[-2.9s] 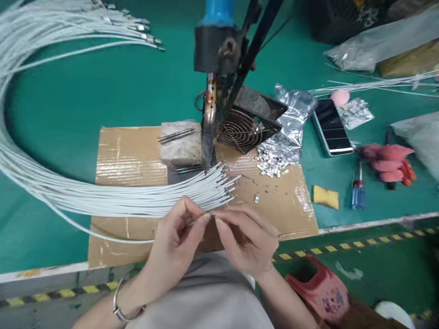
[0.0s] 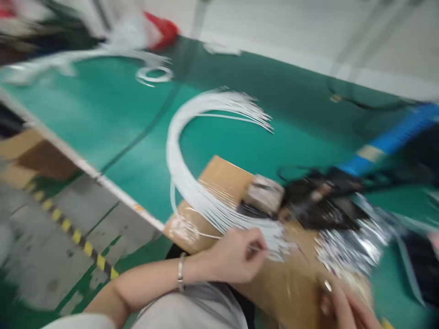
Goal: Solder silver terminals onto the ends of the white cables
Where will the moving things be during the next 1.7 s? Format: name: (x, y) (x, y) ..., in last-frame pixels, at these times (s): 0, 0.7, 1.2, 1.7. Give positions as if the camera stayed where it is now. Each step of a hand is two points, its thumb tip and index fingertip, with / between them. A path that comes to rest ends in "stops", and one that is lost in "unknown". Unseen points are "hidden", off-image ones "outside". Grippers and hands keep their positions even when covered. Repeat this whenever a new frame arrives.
single white cable: (173, 199) (217, 183) (212, 184) (217, 185)
thin solder wire: hidden (329, 299) (325, 292) (325, 291)
left hand: (270, 261)/(265, 261) (279, 250)/(267, 254) (269, 247)/(264, 252) (270, 248)/(270, 253)

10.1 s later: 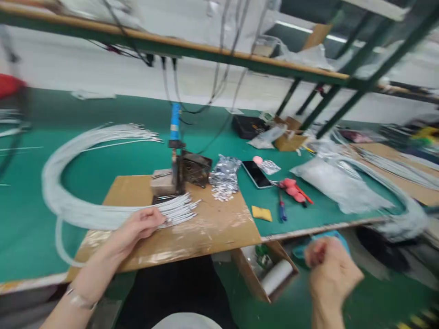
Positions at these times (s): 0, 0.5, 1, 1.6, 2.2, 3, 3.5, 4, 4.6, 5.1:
single white cable: (59, 239) (101, 193) (100, 193) (103, 190) (103, 188) (105, 187) (107, 185) stops
small silver terminal: hidden (182, 206) (181, 207) (180, 204) (179, 202) (180, 197) (180, 196) (180, 193) (179, 191) (179, 189)
thin solder wire: hidden hidden (209, 208) (202, 211) (203, 216) (200, 209) (200, 208) (200, 207) (198, 203) (198, 202)
left hand: (173, 218)/(158, 230) (183, 206)/(174, 212) (174, 210)/(174, 213) (174, 206)/(172, 210) (174, 204)/(173, 206) (173, 201)/(173, 202) (172, 200)/(173, 200) (173, 197)/(173, 197) (173, 194)/(173, 195) (172, 192)/(172, 194)
right hand: (327, 234)/(318, 258) (189, 221)/(170, 252) (199, 205)/(186, 210) (186, 207)/(184, 202) (192, 209)/(192, 212) (186, 207)/(188, 205) (186, 205)/(187, 204) (185, 204)/(186, 202) (184, 200)/(185, 199) (184, 198)/(185, 198)

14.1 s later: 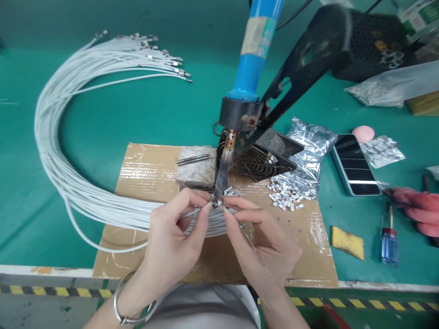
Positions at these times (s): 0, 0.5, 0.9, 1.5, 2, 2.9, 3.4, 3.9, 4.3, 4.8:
thin solder wire: (256, 250) (255, 250) (254, 251) (253, 249) (252, 249) (248, 247) stops

